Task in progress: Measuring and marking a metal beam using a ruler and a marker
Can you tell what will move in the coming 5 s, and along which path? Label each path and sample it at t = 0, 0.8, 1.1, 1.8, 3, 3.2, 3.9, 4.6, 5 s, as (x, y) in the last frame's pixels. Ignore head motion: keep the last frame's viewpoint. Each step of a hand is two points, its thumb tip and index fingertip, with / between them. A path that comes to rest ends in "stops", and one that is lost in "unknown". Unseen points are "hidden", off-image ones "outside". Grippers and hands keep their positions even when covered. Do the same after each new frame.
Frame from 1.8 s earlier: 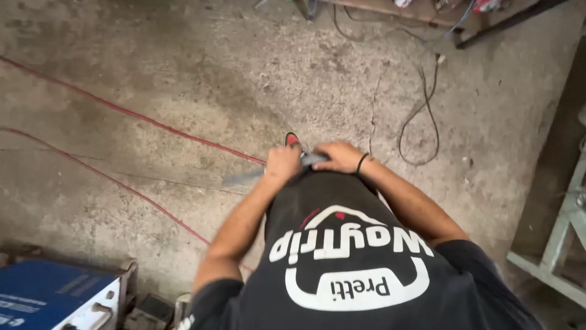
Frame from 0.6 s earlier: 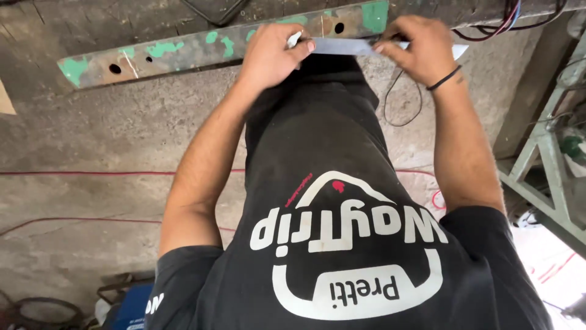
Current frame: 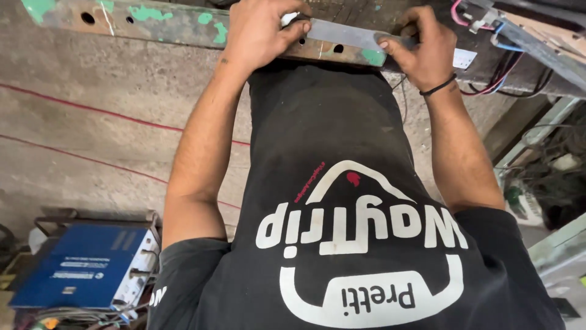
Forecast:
steel ruler: (386, 43) (380, 45) stops
left hand: (306, 25)/(304, 17) (302, 33)/(294, 24) (300, 33)/(291, 22) (299, 32)/(290, 22) (298, 30)/(288, 20) (300, 30)/(291, 21) (302, 29)/(294, 16) stops
right hand: (380, 39)/(404, 23) (388, 62)/(400, 33) (386, 59)/(396, 33) (376, 62)/(389, 37) (376, 61)/(390, 36) stops

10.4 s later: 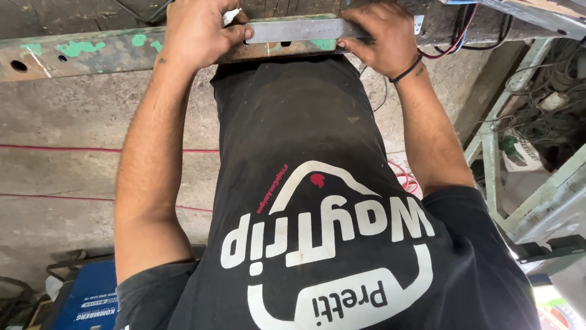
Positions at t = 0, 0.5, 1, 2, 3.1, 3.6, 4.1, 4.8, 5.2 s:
steel ruler: (333, 28) (333, 30) (334, 29) (248, 55) (45, 64) (17, 30) (49, 26) (45, 33) (44, 32)
white paint marker with green end: (229, 16) (229, 18) (231, 17) (210, 93) (5, 70) outside (45, 75) (34, 84) (30, 82)
left hand: (248, 32)/(238, 23) (247, 34)/(239, 23) (251, 31)/(240, 24) (244, 89)/(245, 53) (40, 65)/(17, 55) outside (27, 36)/(18, 47) (6, 44)/(15, 59) (4, 43)/(15, 55)
right hand: (336, 43)/(345, 16) (336, 45)/(345, 17) (337, 43)/(345, 15) (297, 76)/(296, 37) (116, 31)/(126, 25) (126, 19)/(120, 8) (124, 23)/(120, 16) (125, 22)/(129, 12) (125, 22)/(130, 13)

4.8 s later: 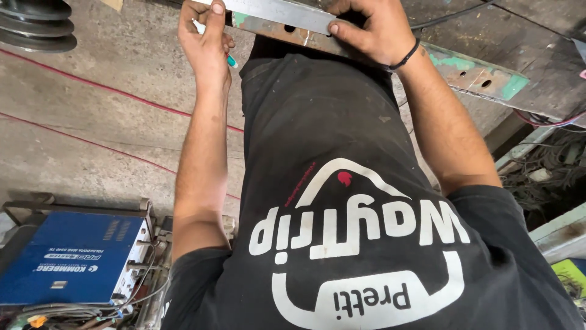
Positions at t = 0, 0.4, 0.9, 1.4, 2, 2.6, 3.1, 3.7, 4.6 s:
steel ruler: (256, 6) (257, 5) (257, 5) (258, 3) (271, 4) (272, 3) outside (253, 37) outside
white paint marker with green end: (216, 46) (215, 43) (216, 41) (215, 42) (221, 39) (224, 41) (228, 38) (237, 67) (47, 143)
left hand: (217, 3)/(211, 17) (218, 2)/(214, 15) (218, 1)/(214, 12) (219, 2)/(214, 13) (228, 2)/(216, 16) (232, 3)/(222, 11) outside/(226, 9) (255, 37)/(250, 33) (14, 122)/(27, 121)
right hand: (332, 25)/(333, 16) (332, 25)/(334, 17) (333, 23)/(335, 17) (333, 22)/(334, 15) (336, 20)/(341, 14) (339, 21)/(344, 13) (342, 18)/(349, 10) (345, 33)/(356, 23) (75, 111)/(72, 97)

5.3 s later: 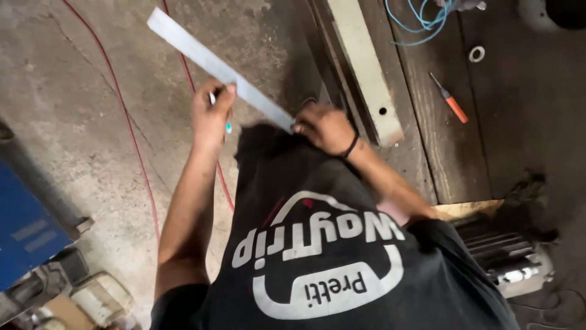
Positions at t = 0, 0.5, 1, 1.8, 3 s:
steel ruler: (223, 72) (313, 90) (455, 251) (435, 297) (428, 291)
white paint marker with green end: (221, 113) (328, 90) (400, 210) (404, 254) (407, 248)
left hand: (232, 84)/(229, 89) (347, 91)/(367, 81) (421, 218)/(431, 223) (414, 258)/(412, 258) (411, 254)/(414, 256)
right hand: (294, 126)/(297, 119) (357, 96)/(360, 95) outside (437, 301)/(441, 304) (428, 294)/(429, 303)

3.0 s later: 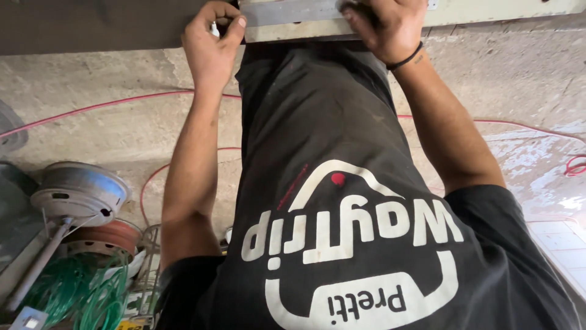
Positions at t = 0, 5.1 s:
white paint marker with green end: (215, 31) (427, 69)
right hand: (344, 7)/(364, 11) (408, 60)/(415, 61)

